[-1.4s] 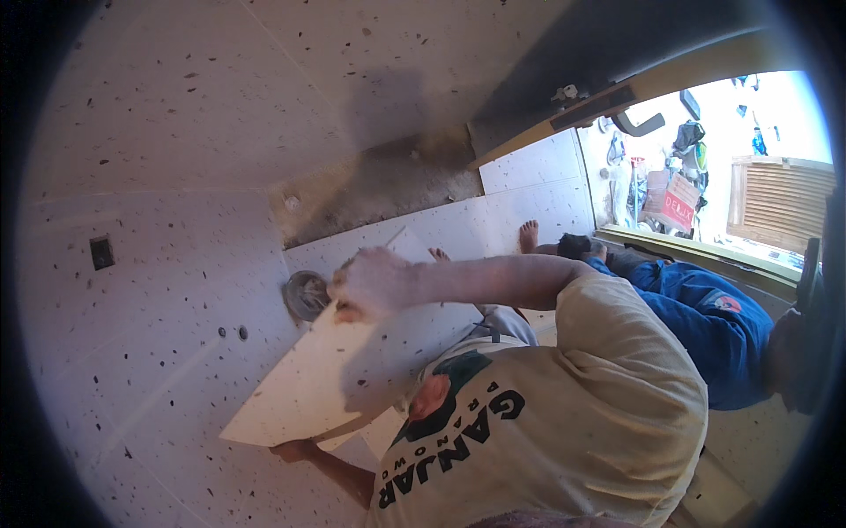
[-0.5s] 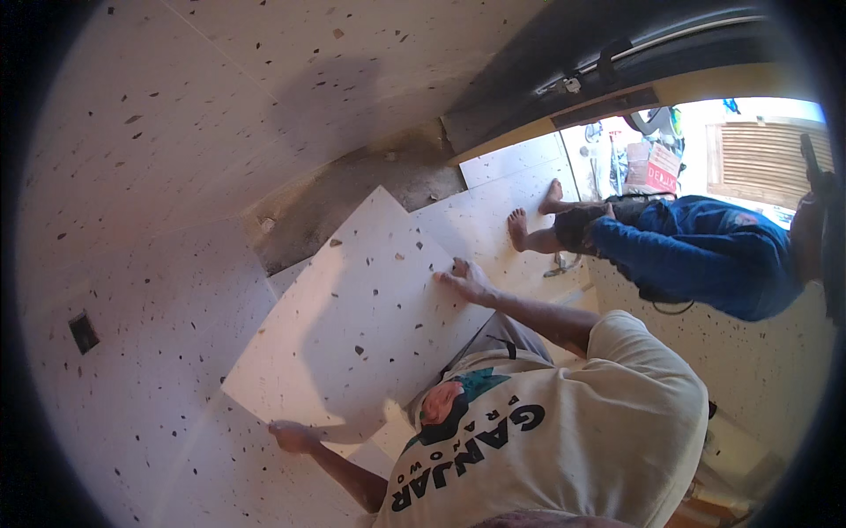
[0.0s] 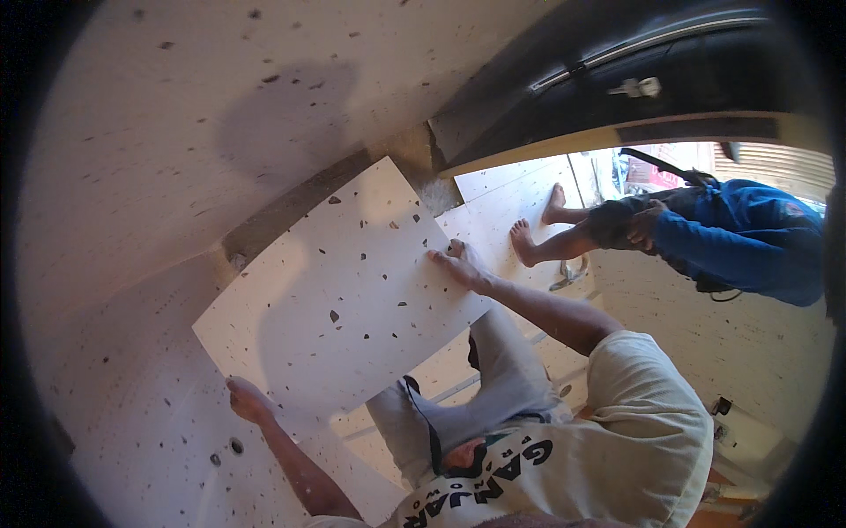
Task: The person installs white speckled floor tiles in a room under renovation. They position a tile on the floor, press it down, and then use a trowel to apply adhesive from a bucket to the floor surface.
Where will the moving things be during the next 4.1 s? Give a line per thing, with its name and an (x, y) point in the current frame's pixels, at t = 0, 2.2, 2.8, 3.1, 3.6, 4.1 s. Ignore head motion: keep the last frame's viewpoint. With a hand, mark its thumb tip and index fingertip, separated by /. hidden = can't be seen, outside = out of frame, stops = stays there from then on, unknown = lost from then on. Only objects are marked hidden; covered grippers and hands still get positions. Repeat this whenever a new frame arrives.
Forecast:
thin stick: hidden (326, 182) (326, 182) (324, 182) (403, 202) (477, 223)
left hand: (226, 382)/(238, 386) (242, 376)/(249, 383) (250, 370)/(258, 379) (252, 365)/(259, 376) stops
right hand: (431, 254)/(444, 258) (423, 260)/(435, 256) (366, 187)/(363, 169) (349, 182)/(343, 167) (393, 189)/(391, 179) (498, 250)/(500, 246)

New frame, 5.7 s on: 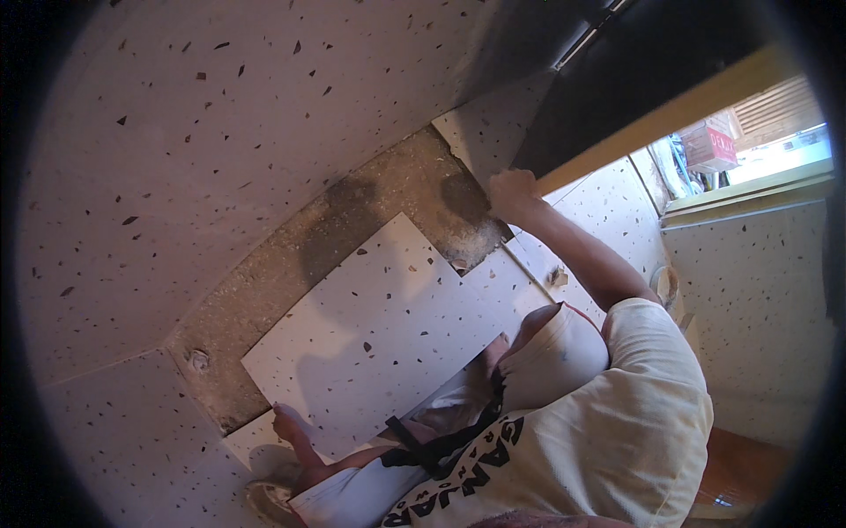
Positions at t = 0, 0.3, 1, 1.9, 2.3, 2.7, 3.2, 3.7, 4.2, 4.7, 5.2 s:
white speckled floor tile: (370, 333) (373, 331) (363, 341) (369, 338) (376, 333) (376, 333) (371, 333) (369, 295) (375, 251) stops
dark door with yellow edge: (634, 86) (663, 114) (653, 133) stops
left hand: (276, 403)/(287, 414) (283, 403)/(281, 405) (280, 409)/(279, 414) (285, 404)/(281, 404) (290, 405)/(283, 404) (284, 401)/(290, 409) (281, 402)/(289, 405) (277, 371)/(276, 375) (275, 319)/(286, 323) (284, 305)/(290, 313) (283, 302)/(295, 310)
right hand: (499, 195)/(502, 193) (483, 173)/(478, 161) (453, 156)/(457, 156) (431, 175)/(437, 174) (499, 245)/(497, 237) (515, 258)/(513, 252) (470, 292)/(471, 287) (476, 255)/(477, 257) (480, 205)/(482, 205) (486, 202)/(482, 203) (487, 199)/(485, 199)

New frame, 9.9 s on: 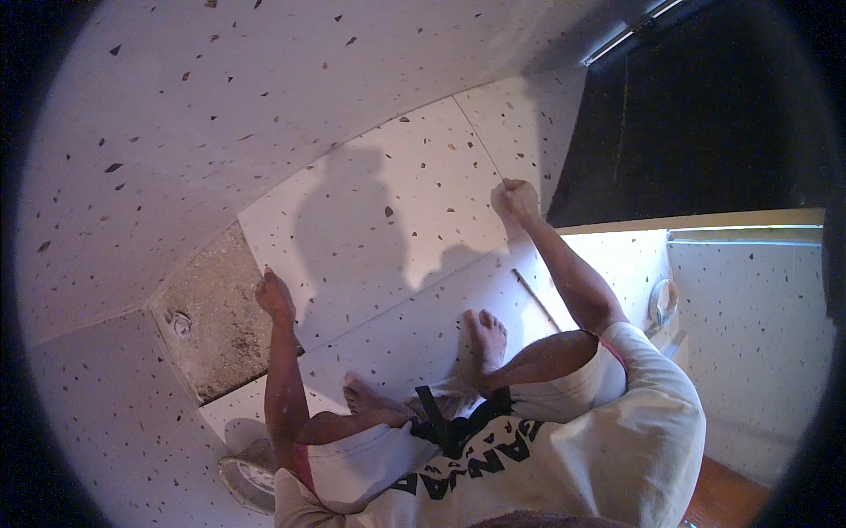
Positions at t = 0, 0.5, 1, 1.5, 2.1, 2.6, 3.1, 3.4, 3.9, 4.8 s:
right hand: (506, 189)/(504, 188) (506, 179)/(508, 185) (503, 182)/(505, 184) (505, 185)/(507, 186) (498, 195)/(498, 179) (486, 200)/(485, 194) (515, 216)/(512, 215) (511, 219)/(505, 215) (516, 218)/(513, 222) (513, 228)/(512, 225)

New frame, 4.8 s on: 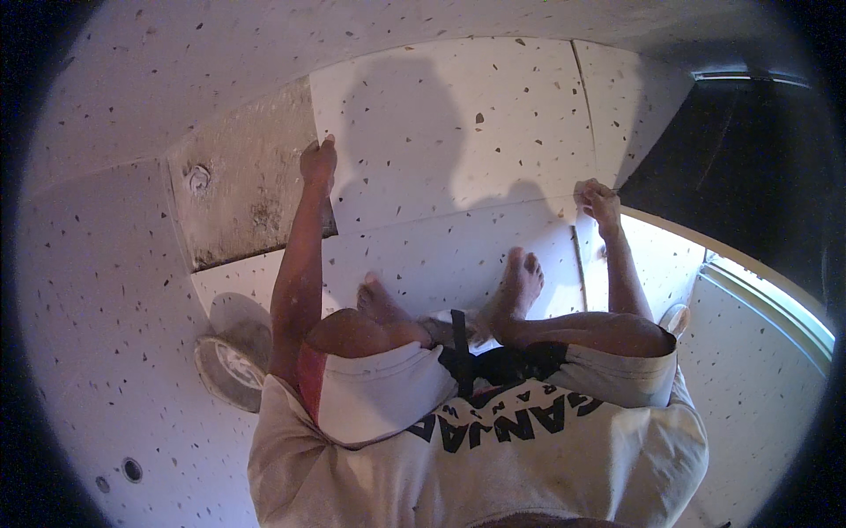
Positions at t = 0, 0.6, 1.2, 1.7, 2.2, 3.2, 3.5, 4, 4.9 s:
left hand: (332, 138)/(335, 143) (331, 136)/(331, 145) (325, 135)/(331, 149) (315, 138)/(326, 143) (316, 134)/(318, 144) (314, 136)/(322, 143) (322, 137)/(323, 145) stops
right hand: (587, 188)/(584, 185) (581, 193)/(578, 192) (576, 197)/(575, 192) (577, 197)/(577, 194) (576, 197)/(570, 199) (569, 192)/(566, 193) (575, 197)/(572, 198) stops

